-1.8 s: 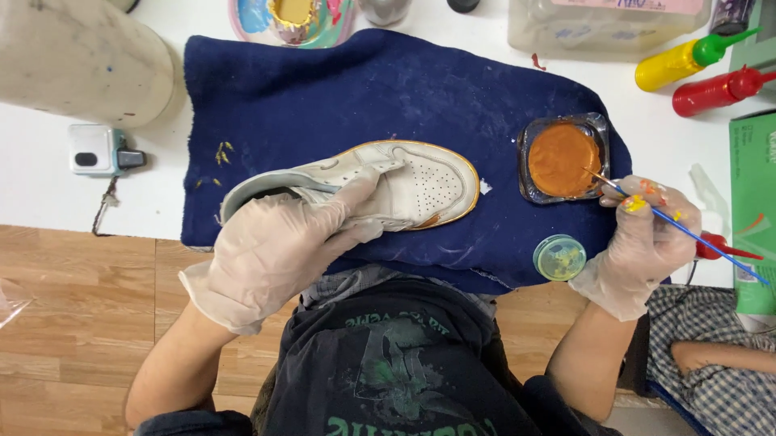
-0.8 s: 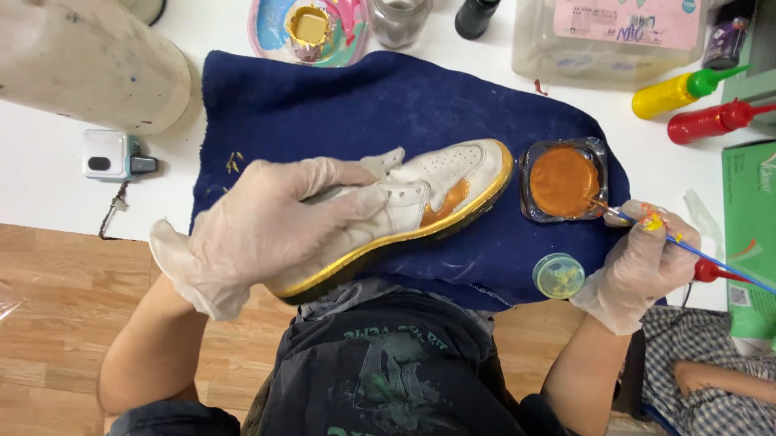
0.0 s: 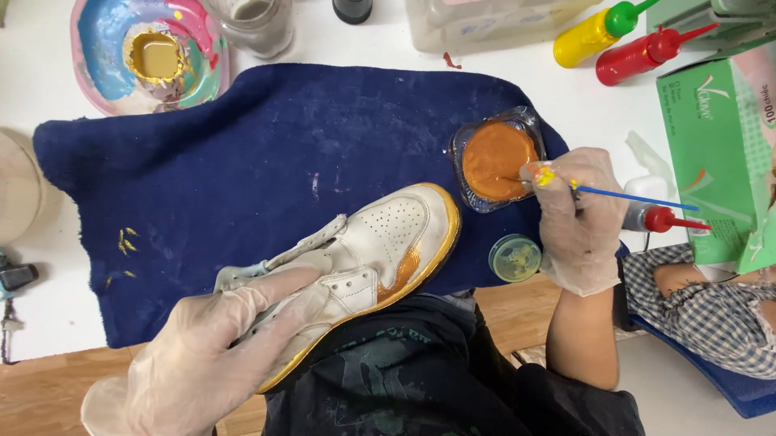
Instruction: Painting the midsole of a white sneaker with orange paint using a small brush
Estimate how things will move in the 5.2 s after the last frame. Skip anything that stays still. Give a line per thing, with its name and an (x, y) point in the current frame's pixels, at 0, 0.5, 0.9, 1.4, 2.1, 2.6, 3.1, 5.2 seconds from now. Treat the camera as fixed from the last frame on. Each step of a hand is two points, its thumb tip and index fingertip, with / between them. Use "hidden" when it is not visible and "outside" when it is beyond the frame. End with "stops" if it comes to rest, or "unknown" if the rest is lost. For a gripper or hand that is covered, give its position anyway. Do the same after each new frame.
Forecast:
white sneaker with orange-yellow midsole: (339, 281) (331, 277) (329, 275) (325, 274) stops
small blue paintbrush: (600, 191) (616, 223) (544, 274) (530, 280) (527, 282) (531, 287) (527, 286) (550, 289)
left hand: (305, 310)/(316, 264) (305, 297)/(322, 258) (303, 307)/(317, 264) (299, 304)/(307, 262) stops
right hand: (540, 170)/(540, 177) (617, 217)/(581, 220) (496, 282)/(476, 275) (481, 295)/(471, 281) (466, 299)/(476, 279) (474, 292)/(460, 292) (497, 281)/(457, 297) (537, 204)/(548, 226)

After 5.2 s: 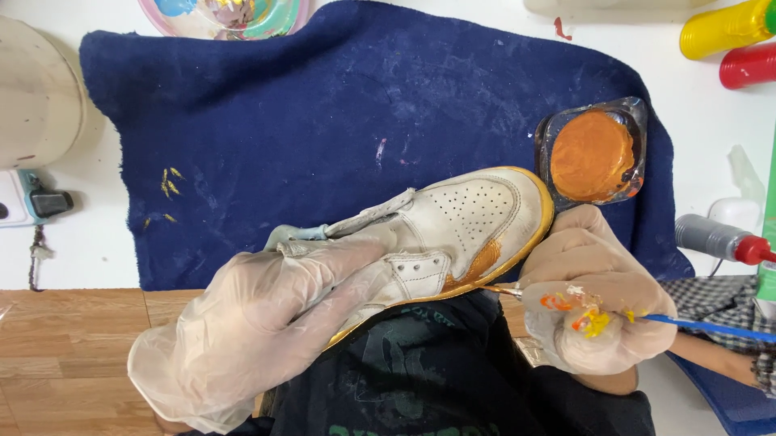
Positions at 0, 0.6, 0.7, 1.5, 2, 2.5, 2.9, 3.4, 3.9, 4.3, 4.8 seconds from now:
small blue paintbrush: (650, 317) (653, 315) (652, 315) (650, 315) (650, 315) (659, 310) (673, 298) (671, 307) (680, 301) (674, 303) (689, 301)
right hand: (659, 220)/(658, 246) (638, 320)/(586, 305) (635, 315)/(568, 296) (620, 314)/(560, 301) (632, 320)/(557, 300) (603, 307)/(572, 297) (624, 298)/(605, 295) (621, 301)/(583, 296) (608, 294)/(611, 282) (620, 306)/(594, 289) (617, 298)/(624, 278)

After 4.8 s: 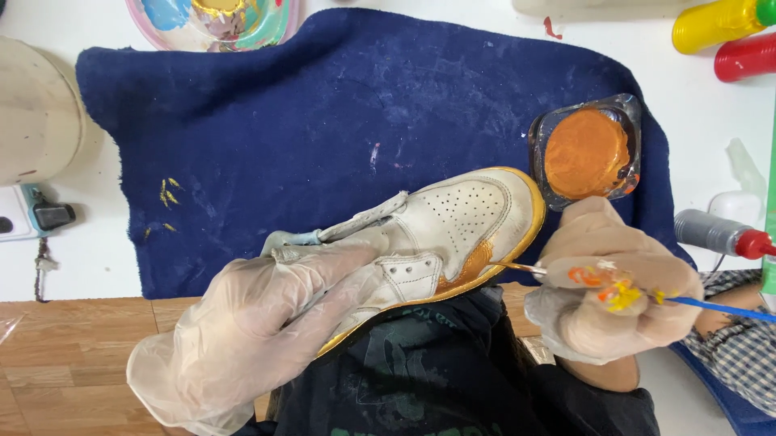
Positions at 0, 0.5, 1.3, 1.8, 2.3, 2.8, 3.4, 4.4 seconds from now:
small blue paintbrush: (672, 299) (672, 338) (644, 332) (640, 309) (658, 303) (640, 307) (655, 310) (652, 303)
right hand: (602, 297)/(610, 277) (639, 329)/(590, 308) (578, 322)/(573, 301) (633, 280)/(588, 295) (583, 286)/(586, 275) (568, 286)/(577, 297) (579, 286)/(598, 282) (582, 291)/(604, 282)

